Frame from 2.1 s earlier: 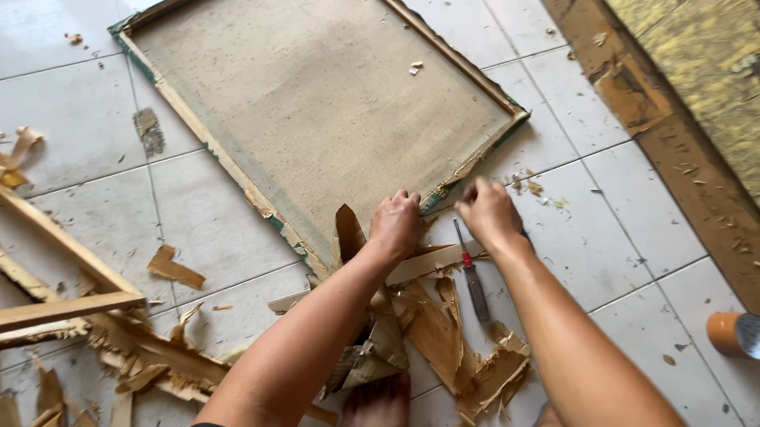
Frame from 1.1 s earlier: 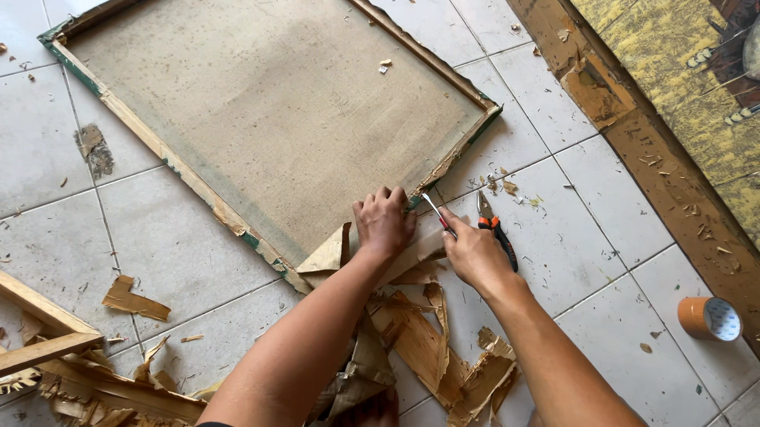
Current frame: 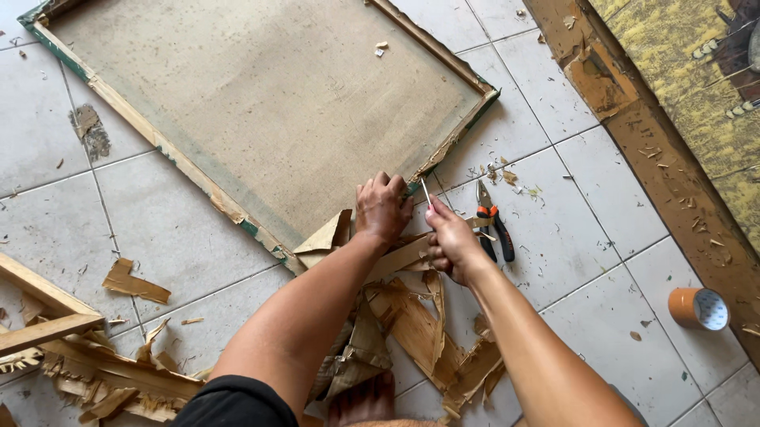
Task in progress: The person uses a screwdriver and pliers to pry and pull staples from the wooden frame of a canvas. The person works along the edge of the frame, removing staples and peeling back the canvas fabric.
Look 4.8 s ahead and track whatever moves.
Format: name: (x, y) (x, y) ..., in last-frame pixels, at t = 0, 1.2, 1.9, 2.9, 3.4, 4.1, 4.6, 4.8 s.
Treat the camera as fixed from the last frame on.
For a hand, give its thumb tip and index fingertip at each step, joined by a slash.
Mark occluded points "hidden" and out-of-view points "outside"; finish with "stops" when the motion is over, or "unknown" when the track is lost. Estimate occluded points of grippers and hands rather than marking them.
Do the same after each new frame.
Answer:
red and gray screwdriver: (432, 210) (429, 205) (420, 209) (439, 186) (436, 217) stops
right hand: (431, 214)/(434, 198) (424, 225)/(420, 197) (415, 212)/(424, 199) (434, 190)/(443, 179) (433, 226)/(432, 202) stops

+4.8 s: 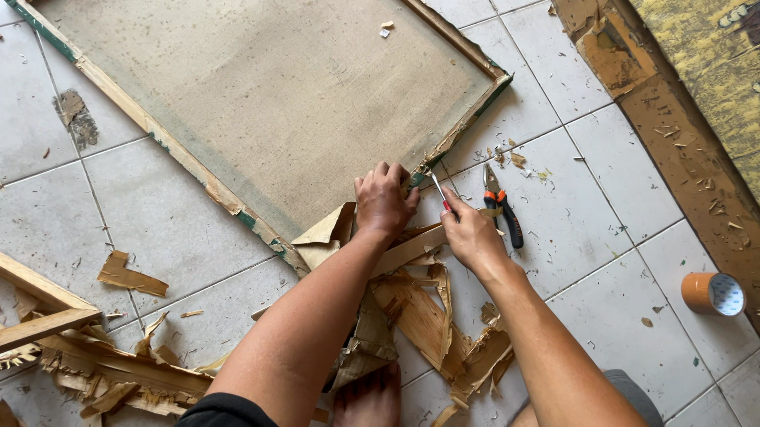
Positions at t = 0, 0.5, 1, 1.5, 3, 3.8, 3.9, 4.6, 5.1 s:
red and gray screwdriver: (448, 206) (447, 200) (445, 200) (432, 183) (438, 233) stops
orange and black pliers: (498, 203) (498, 203) (498, 203) (498, 203) (497, 201) (458, 176) (456, 177) (462, 188) (450, 179)
right hand: (445, 211)/(440, 188) (444, 211)/(440, 188) (449, 211)/(443, 189) (437, 219)/(431, 196) (483, 223)/(504, 217) (472, 195)/(481, 191) (470, 197)/(478, 192) (468, 164)/(468, 201) (451, 203)/(465, 196)

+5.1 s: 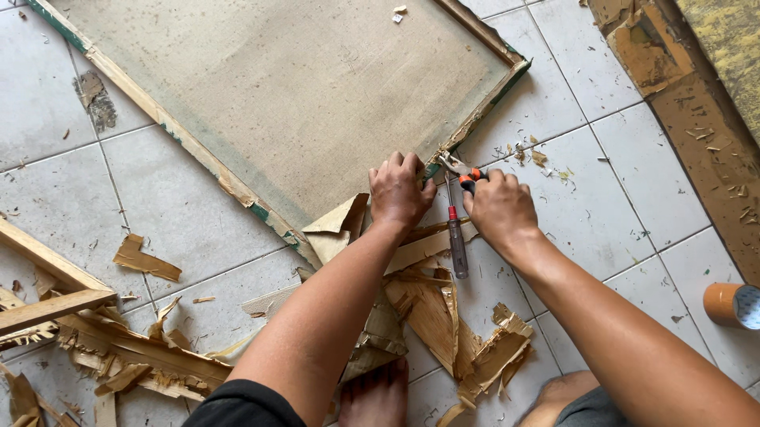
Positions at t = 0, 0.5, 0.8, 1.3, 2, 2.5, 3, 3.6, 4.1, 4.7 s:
orange and black pliers: (468, 176) (467, 188) (470, 191) (468, 178) (464, 180) (500, 184) hidden hidden (502, 191) (502, 191)
right hand: (467, 200)/(483, 193) (456, 177)/(473, 206) (473, 169)/(485, 202) (467, 201)/(482, 193) (463, 186)/(469, 208) (504, 194)/(514, 218) (440, 154)/(442, 168) (452, 150)/(450, 171) (442, 161)/(440, 169) (441, 222)/(467, 219)

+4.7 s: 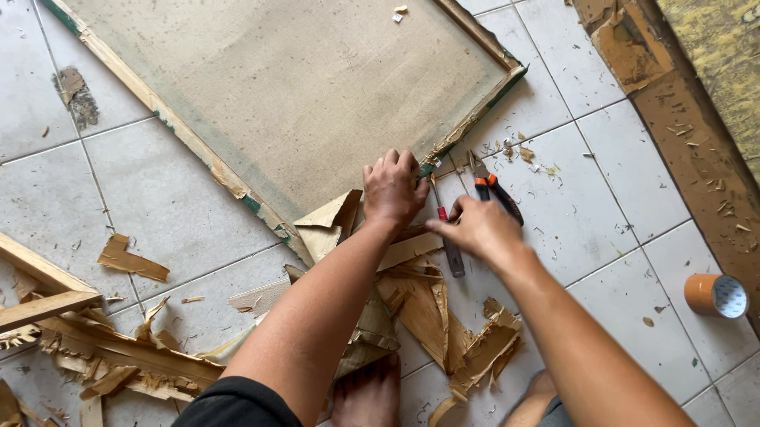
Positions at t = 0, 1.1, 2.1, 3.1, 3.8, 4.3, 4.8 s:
red and gray screwdriver: (446, 231) (446, 231) (446, 231) (505, 218) (487, 211) (472, 205) (462, 202)
orange and black pliers: (488, 186) (457, 181) (452, 203) (518, 198) stops
right hand: (432, 217)/(457, 215) (463, 182)/(467, 212) (454, 184)/(450, 219) (490, 220)/(489, 219) (477, 213)/(467, 192) (474, 211)/(467, 191) (472, 208)/(466, 191)

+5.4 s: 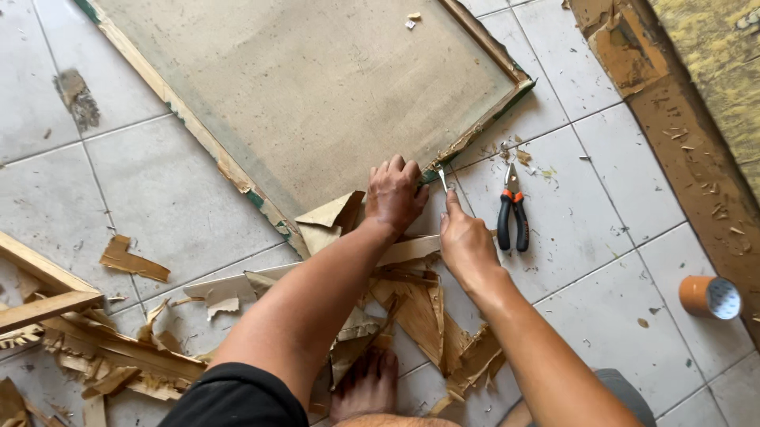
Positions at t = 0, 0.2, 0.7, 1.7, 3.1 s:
red and gray screwdriver: (449, 196) (461, 206) (457, 201) (452, 196) (454, 182)
canvas on wooden frame: (278, 76) (285, 72) (300, 70) (295, 69) (289, 65)
right hand: (449, 215)/(451, 195) (466, 202)/(456, 196) (455, 211)/(455, 190) (446, 200)/(447, 187) (447, 197)/(452, 177)

